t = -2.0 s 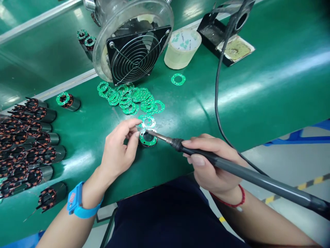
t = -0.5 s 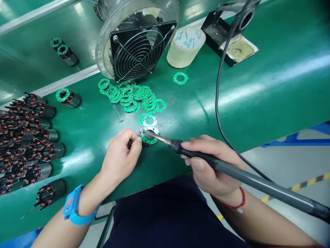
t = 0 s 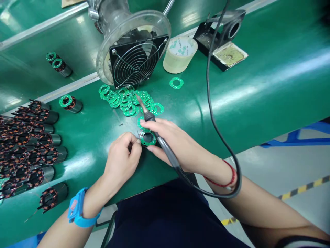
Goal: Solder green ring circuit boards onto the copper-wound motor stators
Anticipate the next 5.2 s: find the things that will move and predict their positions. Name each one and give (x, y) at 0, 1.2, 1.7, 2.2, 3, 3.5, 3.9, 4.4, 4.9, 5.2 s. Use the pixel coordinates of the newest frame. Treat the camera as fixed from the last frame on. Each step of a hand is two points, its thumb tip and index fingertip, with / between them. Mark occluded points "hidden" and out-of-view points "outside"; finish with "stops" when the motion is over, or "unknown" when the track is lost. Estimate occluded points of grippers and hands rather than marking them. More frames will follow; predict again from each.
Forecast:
soldering iron: (164, 145) (166, 140) (167, 139) (174, 140) (185, 131) (188, 133) (201, 142) (324, 133) (211, 80) (182, 82)
stator with green ring board: (148, 138) (145, 139) (149, 133) (125, 132) (58, 70) outside stops
left hand: (137, 141)/(135, 150) (143, 145)/(141, 125) (143, 149)/(145, 129) (132, 138)/(125, 120) (73, 85)/(60, 73) (81, 91)/(80, 85) (115, 153)/(117, 157) (180, 96)/(188, 88) (50, 182)/(48, 171) (55, 209)/(41, 199)
right hand: (152, 145)/(140, 125) (148, 142)/(145, 121) (147, 138)/(149, 122) (151, 145)/(154, 125) (169, 130)/(167, 115) (169, 126)/(166, 115) (178, 135)/(179, 121) (281, 113)/(284, 94) (189, 77)/(182, 69) (168, 92)/(167, 84)

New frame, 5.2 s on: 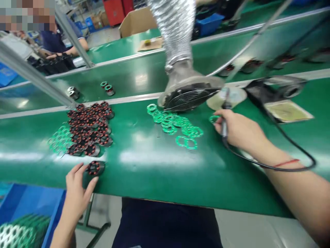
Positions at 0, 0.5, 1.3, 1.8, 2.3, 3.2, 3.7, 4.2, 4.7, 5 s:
soldering iron: (225, 121) (204, 157) (188, 163) (229, 186) (233, 189) (223, 189) (203, 170) (188, 163) (199, 160) (180, 157)
copper-wound stator: (95, 168) (125, 163) (168, 153) (164, 152) (166, 150) (166, 150) (163, 152) (165, 156) (167, 154) (162, 152)
green ring circuit board: (214, 120) (188, 148) (183, 159) (181, 153) (181, 153) (181, 153) (183, 153) (182, 153) (181, 153) (172, 147)
left hand: (93, 177)/(87, 166) (130, 170)/(120, 158) (167, 162)/(169, 147) (164, 159)/(170, 147) (162, 154)/(172, 145) (160, 154)/(173, 147) (166, 160)/(166, 142) (165, 161)/(169, 149) (159, 157)/(160, 161) (161, 156)/(165, 145)
right hand: (209, 124)/(209, 118) (192, 156)/(190, 149) (183, 162)/(176, 150) (206, 175)/(204, 168) (206, 176)/(204, 171) (199, 174)/(198, 161) (188, 162)/(188, 151) (172, 158)/(174, 144) (178, 160)/(185, 143) (172, 153)/(168, 139)

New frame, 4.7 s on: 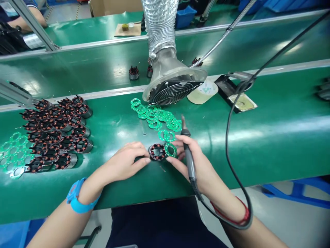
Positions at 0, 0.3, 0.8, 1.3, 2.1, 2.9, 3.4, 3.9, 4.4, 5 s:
soldering iron: (189, 155) (172, 155) (174, 164) (182, 158) (208, 127) (209, 126) (206, 127) (203, 127) (217, 130) (171, 151)
green ring circuit board: (171, 149) (162, 145) (160, 150) (161, 151) (159, 148) (159, 148) (159, 148) (159, 148) (159, 148) (159, 145)
bunch of copper-wound stators: (142, 72) (142, 72) (142, 72) (142, 72) (142, 72) (124, 71) (142, 67) (141, 71) (103, 109) (100, 112)
left hand: (150, 158)/(151, 161) (151, 155)/(154, 143) (153, 156)/(159, 144) (163, 157)/(167, 147) (135, 107)/(130, 94) (116, 68)/(110, 65) (147, 68)/(144, 61) (145, 73)/(141, 70) (100, 112)/(107, 108) (149, 151)/(148, 156)
right hand: (169, 157)/(174, 138) (163, 151)/(158, 136) (161, 158)/(162, 144) (170, 153)/(172, 139) (193, 124)/(194, 112) (202, 118)/(199, 108) (198, 119)/(195, 109) (194, 120)/(193, 109) (202, 123)/(207, 110) (161, 151)/(158, 136)

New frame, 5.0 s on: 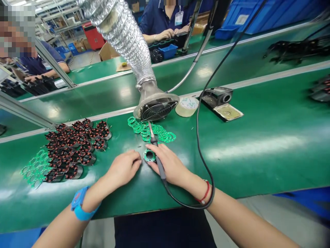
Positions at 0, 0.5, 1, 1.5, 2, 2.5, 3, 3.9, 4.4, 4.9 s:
soldering iron: (159, 160) (162, 166) (186, 162) (169, 160) (166, 157) (158, 171) (182, 160) (158, 162) (163, 158) (159, 174)
left hand: (141, 161)/(141, 166) (142, 156)/(142, 158) (139, 157)/(140, 159) (140, 157)/(140, 160) (144, 161)/(145, 162) (143, 155)/(144, 157) (138, 155)/(139, 157) (140, 155)/(139, 157) (140, 159)/(141, 162) (142, 160)/(143, 161)
right hand: (151, 161)/(146, 147) (154, 160)/(146, 153) (170, 160)/(163, 156) (158, 156)/(151, 145) (155, 155)/(152, 141) (152, 166)/(141, 156) (166, 157)/(160, 149) (153, 162)/(141, 150) (152, 161)/(149, 144) (151, 169)/(140, 158)

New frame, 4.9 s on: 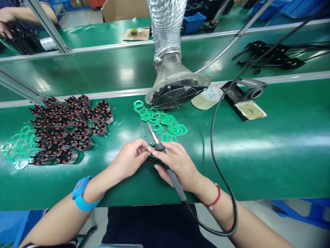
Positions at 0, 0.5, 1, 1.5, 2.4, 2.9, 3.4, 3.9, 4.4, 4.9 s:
soldering iron: (171, 172) (175, 166) (211, 165) (209, 165) (210, 166) (176, 155) (181, 159) (173, 155) (172, 154) (187, 153)
copper-wound stator: (154, 154) (153, 152) (155, 151) (156, 149) (157, 148) (158, 146) (155, 147) (155, 147) (160, 145) (157, 146)
left hand: (149, 152)/(150, 153) (150, 148)/(145, 149) (148, 145)/(144, 149) (146, 142)/(144, 148) (146, 140)/(145, 147) (146, 140)/(147, 144) (157, 154)/(155, 139) (156, 154)/(157, 141) (153, 161)/(157, 140) (155, 156)/(157, 139)
right hand: (159, 164)/(150, 152) (164, 158)/(155, 144) (185, 160)/(177, 149) (181, 159)/(176, 150) (182, 158)/(178, 151) (159, 153)/(163, 134) (163, 150)/(165, 137) (157, 151)/(160, 135) (157, 150)/(159, 136) (170, 148)/(175, 131)

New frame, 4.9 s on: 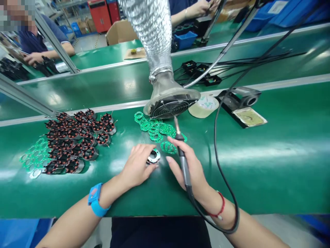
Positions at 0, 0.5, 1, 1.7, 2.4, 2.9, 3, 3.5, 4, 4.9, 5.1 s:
soldering iron: (184, 162) (212, 152) (221, 159) (169, 157) (217, 185) (212, 179) (212, 180) (211, 179) (212, 182) (215, 184) (221, 187)
copper-wound stator: (153, 156) (125, 88) (116, 108) stops
green ring circuit board: (154, 155) (125, 86) (114, 105) stops
copper-wound stator: hidden hidden (108, 125) (140, 151) (151, 157) (152, 154) (151, 153) (151, 152) (152, 155) stops
green ring circuit board: hidden (178, 149) (178, 149) (162, 151) (166, 152) stops
left hand: (156, 165)/(157, 149) (127, 96)/(121, 90) (114, 128)/(109, 128) (142, 159)/(141, 144) (151, 164)/(158, 150) (152, 160)/(156, 148) (152, 160)/(156, 147) (152, 159)/(157, 147) (153, 160)/(158, 149) (155, 162)/(161, 151) (156, 162)/(160, 152)
right hand: (168, 158)/(171, 141) (196, 142)/(204, 127) (201, 147)/(204, 134) (164, 156)/(160, 144) (194, 173)/(190, 170) (190, 170)/(186, 166) (190, 170)/(185, 165) (189, 170)/(185, 164) (190, 171)/(186, 167) (193, 173)/(188, 170) (196, 173)/(192, 168)

